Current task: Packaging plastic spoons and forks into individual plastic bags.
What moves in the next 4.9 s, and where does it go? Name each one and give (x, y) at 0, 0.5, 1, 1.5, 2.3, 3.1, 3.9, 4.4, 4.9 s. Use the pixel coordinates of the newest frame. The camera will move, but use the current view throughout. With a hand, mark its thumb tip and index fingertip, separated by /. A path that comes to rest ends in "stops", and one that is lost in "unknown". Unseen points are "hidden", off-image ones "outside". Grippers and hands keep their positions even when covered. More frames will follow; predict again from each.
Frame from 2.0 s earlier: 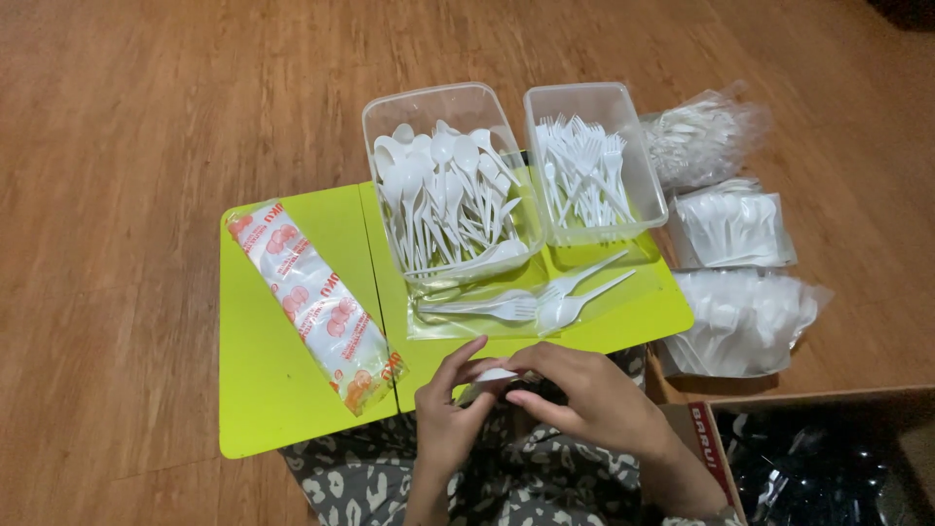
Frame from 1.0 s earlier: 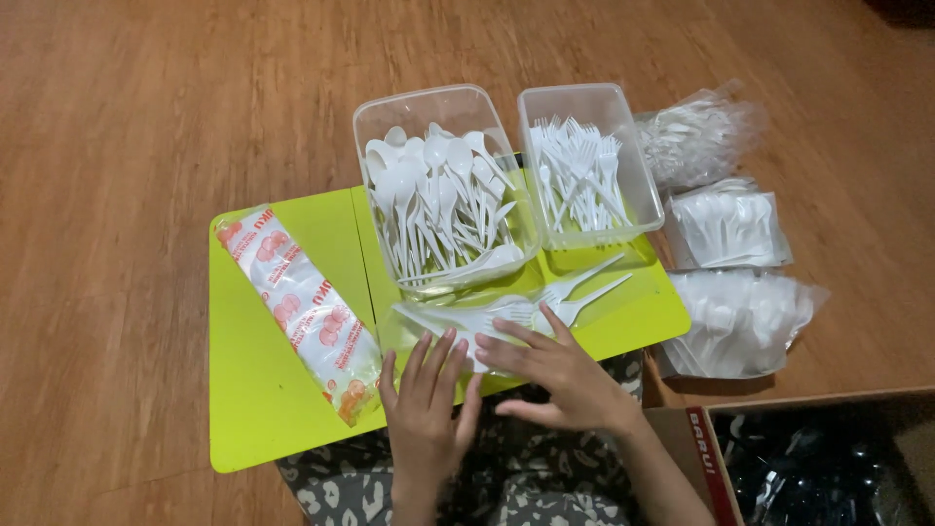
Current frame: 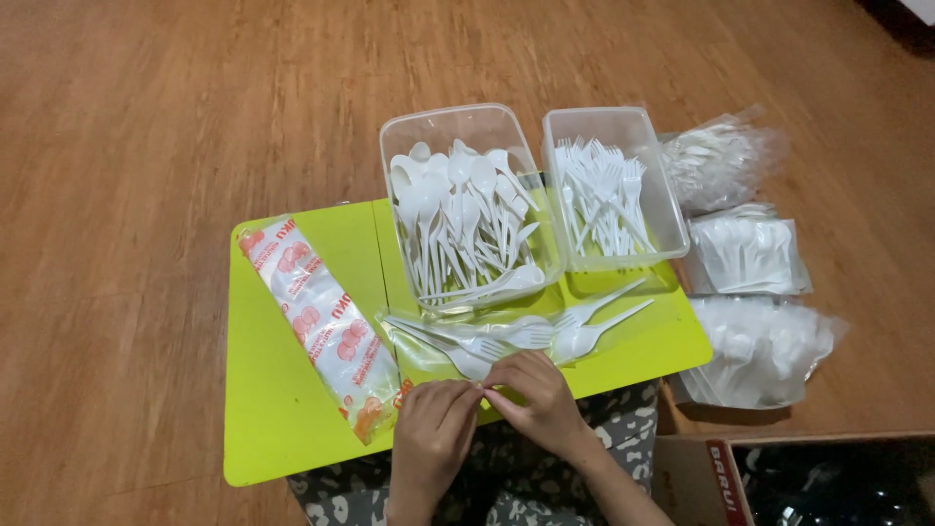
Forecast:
red-printed pack of plastic bags: (323, 324) (323, 324) (323, 324) (323, 324) (323, 324) (323, 324) (315, 312) (316, 305) (310, 298)
left hand: (478, 404)/(478, 388) (458, 407)/(452, 393) (448, 407)/(444, 392) (445, 407)/(440, 390) (442, 409)/(436, 388) (436, 408)/(430, 388) (409, 404)/(403, 392) (397, 396)/(389, 385) (398, 395)/(397, 390)
right hand: (488, 395)/(489, 386) (465, 395)/(466, 389) (454, 393)/(455, 391) (447, 396)/(446, 389) (446, 394)/(443, 389) (438, 397)/(435, 390) (418, 389)/(415, 390) (404, 384)/(412, 383) (407, 388)/(411, 385)

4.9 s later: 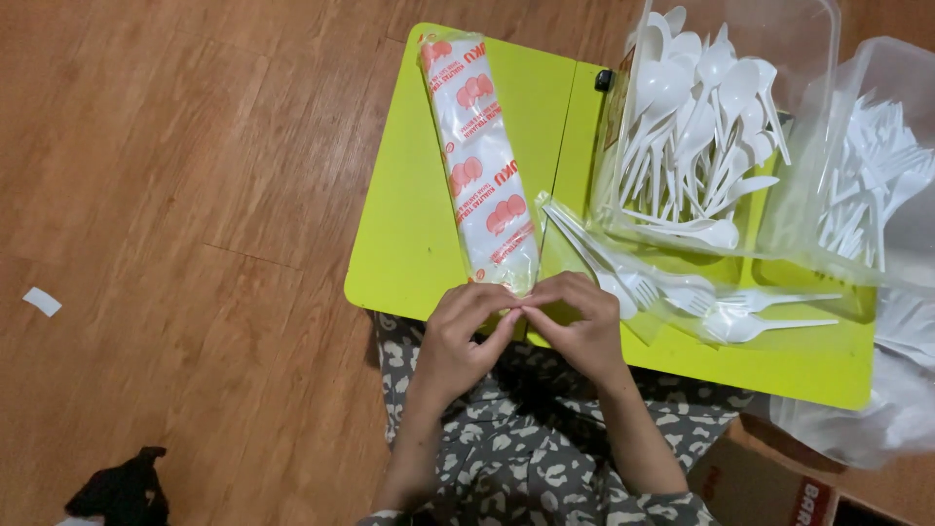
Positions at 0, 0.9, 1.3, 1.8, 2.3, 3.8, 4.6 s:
red-printed pack of plastic bags: (481, 168) (475, 164) (475, 163) (477, 165) (475, 168) (481, 179) (469, 201)
small clear plastic bag: hidden hidden hidden hidden hidden (491, 343) (638, 362)
left hand: (516, 309)/(519, 305) (508, 302)/(509, 304) (506, 306)/(507, 307) (502, 301)/(491, 291) (473, 280)/(470, 288) (478, 270)/(470, 269) (638, 362)/(648, 324)
right hand: (520, 304)/(528, 303) (512, 304)/(516, 302) (511, 303)/(517, 303) (532, 293)/(529, 291) (538, 320)/(530, 320) (503, 356)/(504, 351) (654, 380)/(653, 364)

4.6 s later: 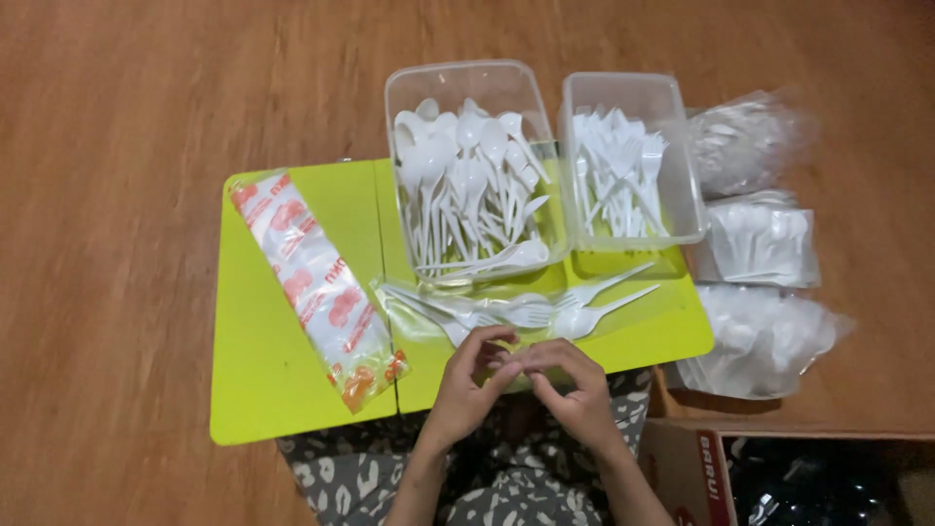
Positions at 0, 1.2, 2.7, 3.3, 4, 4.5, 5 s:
small clear plastic bag: (514, 371) (529, 353) (540, 376) (531, 377) (521, 372) stops
white plastic fork: hidden (650, 158) (630, 301) (646, 345) (622, 383) (624, 339) (647, 350)
left hand: (515, 371)/(512, 335) (531, 356)/(530, 330) (553, 386)/(546, 348) (550, 391)/(542, 359) (541, 371)/(533, 346) (536, 362)/(518, 335) (540, 369)/(522, 333)
right hand: (535, 383)/(525, 369) (634, 151)/(627, 157) (584, 344)/(596, 318) (594, 379)/(596, 368) (593, 376)/(575, 346) (639, 337)/(645, 317) (644, 367)/(664, 339)

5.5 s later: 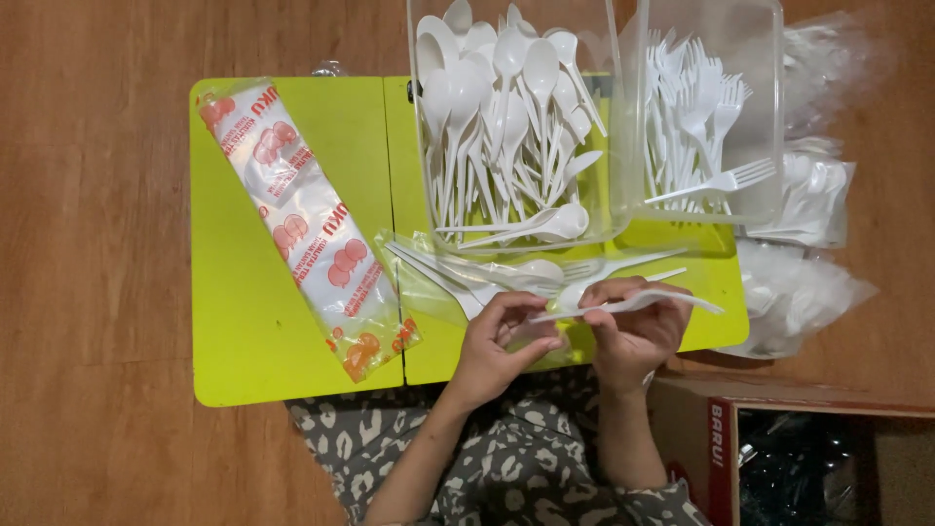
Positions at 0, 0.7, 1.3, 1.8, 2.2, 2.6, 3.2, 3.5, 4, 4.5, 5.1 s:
small clear plastic bag: (538, 343) (553, 361) (551, 361) (549, 357) (548, 352) (558, 345) (556, 348) (558, 349) (566, 353) (577, 364) (581, 402)
white plastic fork: (625, 305) (555, 304) (555, 297) (543, 286) (528, 288) (524, 293) (530, 301) (532, 304) (541, 306) (581, 338) (575, 361)
white plastic spoon: hidden hidden hidden (670, 82) (766, 325) (697, 292) (638, 288) (637, 317) (606, 323) (603, 338) (608, 374)
left hand: (563, 344)/(546, 300) (564, 339)/(564, 310) (563, 340)/(564, 309) (558, 332)/(556, 300) (560, 334)/(550, 298) (566, 337)/(552, 300) (564, 340)/(553, 303) (567, 341)/(556, 307) (574, 351)/(563, 323) (569, 366)/(578, 333) (582, 379)/(589, 363)
right hand: (587, 318)/(634, 298) (613, 191)/(616, 165) (578, 123)/(591, 112) (726, 151)/(730, 119) (674, 310)/(686, 295) (612, 319)/(627, 310) (579, 340)/(598, 315) (574, 343)/(592, 330) (631, 331)/(649, 258) (601, 337)/(608, 314) (629, 368)/(644, 324)

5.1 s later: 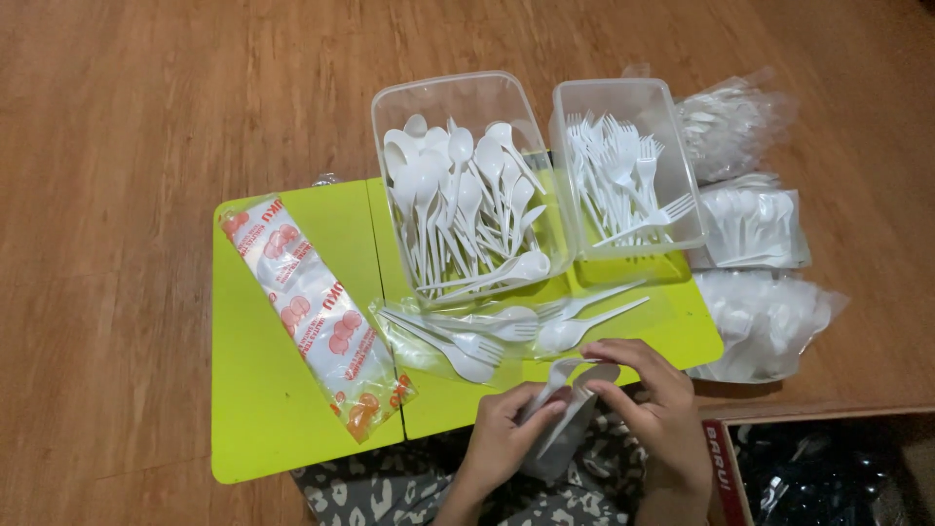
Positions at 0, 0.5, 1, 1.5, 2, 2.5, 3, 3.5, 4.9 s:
red-printed pack of plastic bags: (313, 314) (313, 314) (313, 314) (313, 314) (313, 314) (313, 314) (313, 314) (313, 314) (318, 288)
small clear plastic bag: (557, 432) (552, 427) (544, 444) (530, 442) (536, 421) (535, 398) (555, 379) (575, 305) (576, 296)
white plastic fork: (545, 394) (537, 407) (529, 420) (520, 426) (527, 416) (529, 382) (546, 368) (572, 289) (581, 284)
white plastic spoon: (576, 402) (564, 419) (556, 433) (552, 427) (549, 420) (544, 397) (573, 390) (574, 308) (589, 303)
left hand: (557, 413)/(563, 397) (556, 420)/(552, 413) (545, 425)/(552, 407) (542, 425)/(546, 398) (547, 452)/(536, 377) (535, 421)/(522, 418) (524, 409)/(515, 361) (516, 379)/(510, 362) (377, 384)/(360, 370)
right hand: (589, 391)/(593, 350) (578, 410)/(576, 385) (564, 423)/(560, 405) (557, 447)/(533, 409) (602, 428)/(570, 391) (597, 410)/(617, 367) (569, 398)/(572, 371) (568, 332)/(584, 297) (410, 393)/(425, 398)

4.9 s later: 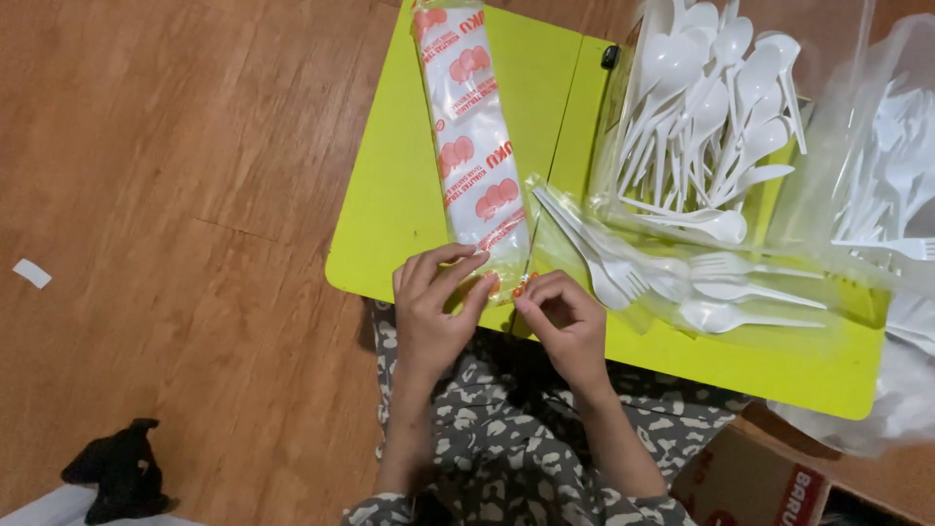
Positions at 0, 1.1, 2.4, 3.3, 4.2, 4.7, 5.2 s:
red-printed pack of plastic bags: (472, 146) (485, 154) (486, 164) (478, 177) stops
small clear plastic bag: hidden hidden (640, 408) (625, 354) (618, 349) (636, 352) (644, 355)
white plastic fork: hidden hidden hidden (877, 200) outside (773, 319) (813, 321)
left hand: (495, 276)/(487, 253) (494, 292)/(494, 279) (539, 320)/(550, 289) (629, 352)/(637, 306) (624, 347)/(626, 324) (637, 357)/(632, 329) (652, 363)/(636, 328)
right hand: (517, 299)/(529, 312) (499, 311)/(506, 289) (669, 354)/(670, 339) (851, 207)/(892, 174) outside (809, 329)/(845, 307) (844, 323)/(901, 319)

